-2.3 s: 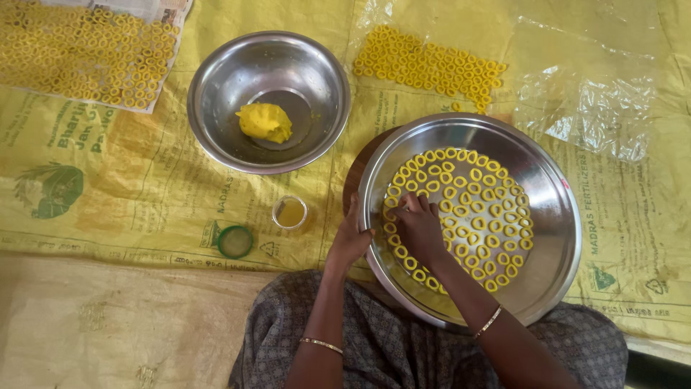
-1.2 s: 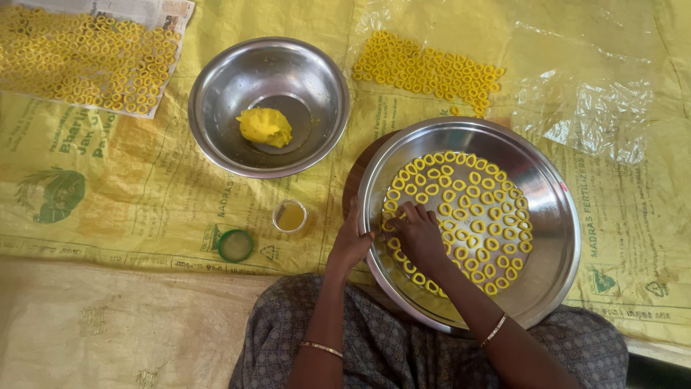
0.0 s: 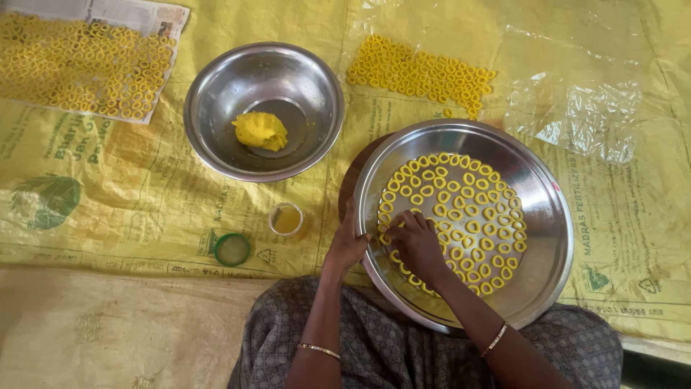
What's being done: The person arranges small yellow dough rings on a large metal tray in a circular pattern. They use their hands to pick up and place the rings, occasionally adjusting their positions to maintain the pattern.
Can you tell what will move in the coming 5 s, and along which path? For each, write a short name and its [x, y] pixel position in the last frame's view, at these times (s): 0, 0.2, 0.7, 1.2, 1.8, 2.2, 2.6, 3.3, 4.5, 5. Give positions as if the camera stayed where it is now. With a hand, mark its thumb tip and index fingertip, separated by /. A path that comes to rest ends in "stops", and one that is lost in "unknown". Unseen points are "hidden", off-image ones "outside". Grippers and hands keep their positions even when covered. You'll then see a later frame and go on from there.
right hand: [395, 246]/[388, 237] [396, 244]/[389, 238] [398, 247]/[390, 240] [399, 247]/[389, 240] [416, 232]/[401, 225] [400, 242]/[388, 231] [395, 244]/[387, 228] [420, 237]/[404, 226] [398, 236]/[393, 225] [434, 234]/[419, 222]

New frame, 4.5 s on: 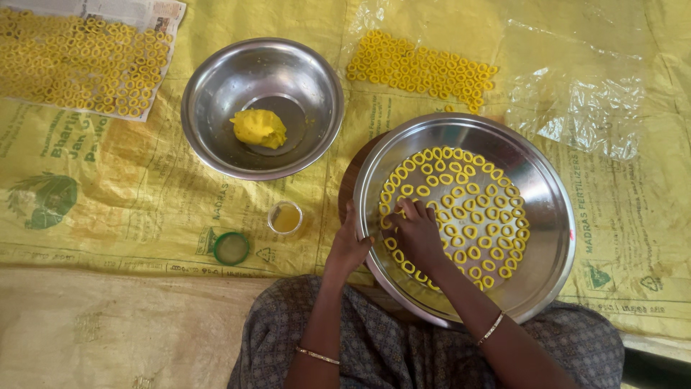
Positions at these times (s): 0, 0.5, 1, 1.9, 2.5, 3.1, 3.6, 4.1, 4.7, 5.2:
left hand: [370, 240]/[346, 200] [367, 239]/[343, 202] [360, 226]/[351, 197] [359, 228]/[350, 208] [359, 226]/[353, 213] [368, 221]/[355, 188] [440, 262]/[443, 231] [438, 249]/[441, 224] [433, 248]/[440, 221] [431, 247]/[437, 224]
right hand: [394, 233]/[389, 223] [430, 232]/[415, 219] [552, 208]/[538, 194] [520, 200]/[510, 183] [529, 205]/[515, 190] [534, 214]/[522, 201] [534, 212]/[522, 203] [537, 217]/[529, 208] [543, 217]/[530, 208] [538, 217]/[526, 194]

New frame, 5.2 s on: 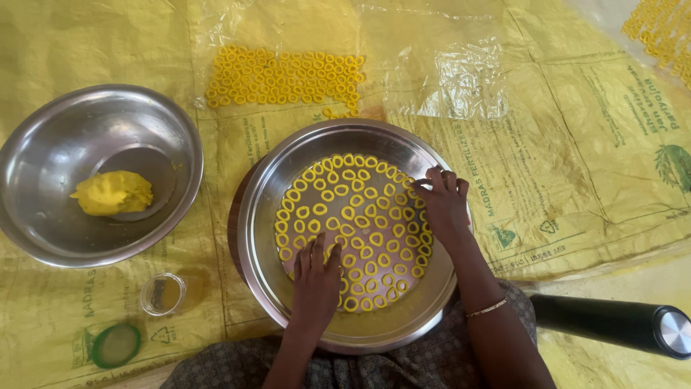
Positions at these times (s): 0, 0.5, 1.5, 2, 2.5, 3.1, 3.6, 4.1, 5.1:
right hand: [430, 206]/[413, 187] [449, 217]/[429, 203] [449, 226]/[428, 213] [447, 223]/[427, 212] [448, 232]/[430, 227] [443, 235]/[428, 230] [448, 241]/[431, 236] [442, 257]/[428, 250] [435, 267]/[429, 259]

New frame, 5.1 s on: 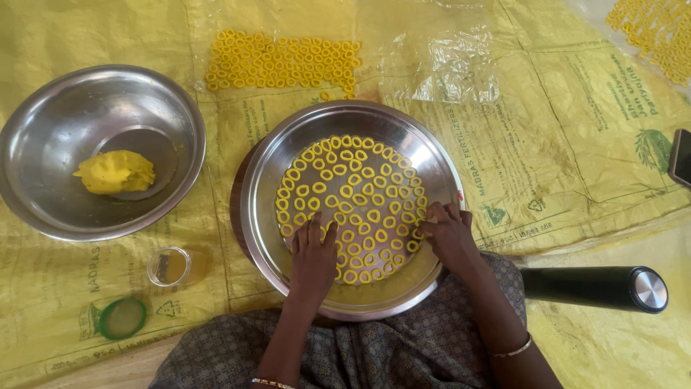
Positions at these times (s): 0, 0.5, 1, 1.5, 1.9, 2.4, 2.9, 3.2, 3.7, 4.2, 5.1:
right hand: [427, 241]/[420, 234] [424, 251]/[413, 239] [419, 252]/[414, 242] [416, 256]/[399, 247] [413, 261]/[405, 252] [414, 263]/[407, 252] [418, 259]/[405, 251] [414, 261]/[397, 250] [409, 267]/[392, 259] [408, 274]/[386, 264] [397, 278]/[372, 268]

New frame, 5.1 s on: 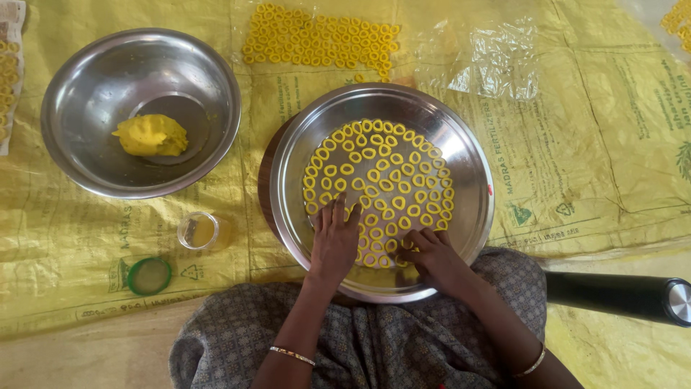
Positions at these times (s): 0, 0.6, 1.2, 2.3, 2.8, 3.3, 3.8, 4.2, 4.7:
left hand: [357, 229]/[356, 205] [353, 231]/[354, 206] [352, 229]/[352, 203] [332, 227]/[339, 192] [302, 219]/[313, 182] [290, 219]/[298, 178] stops
right hand: [419, 268]/[395, 255] [409, 270]/[387, 260] [393, 270]/[372, 261] [389, 273]/[367, 260] [384, 266]/[361, 255] [373, 264]/[353, 255] [368, 260]/[343, 251] [365, 261]/[344, 253] [365, 255]/[340, 239]

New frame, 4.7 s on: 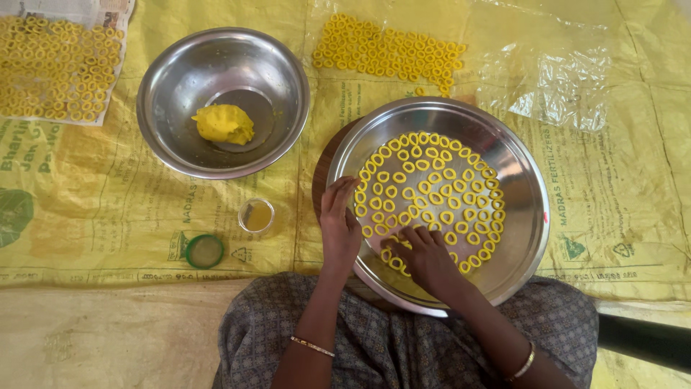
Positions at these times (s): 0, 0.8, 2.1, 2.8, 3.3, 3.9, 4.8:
right hand: [409, 262]/[386, 242] [401, 258]/[378, 244] [396, 256]/[376, 240] [390, 243]/[368, 223] [381, 234]/[366, 222] [376, 231]/[373, 223] [404, 218]/[394, 207]

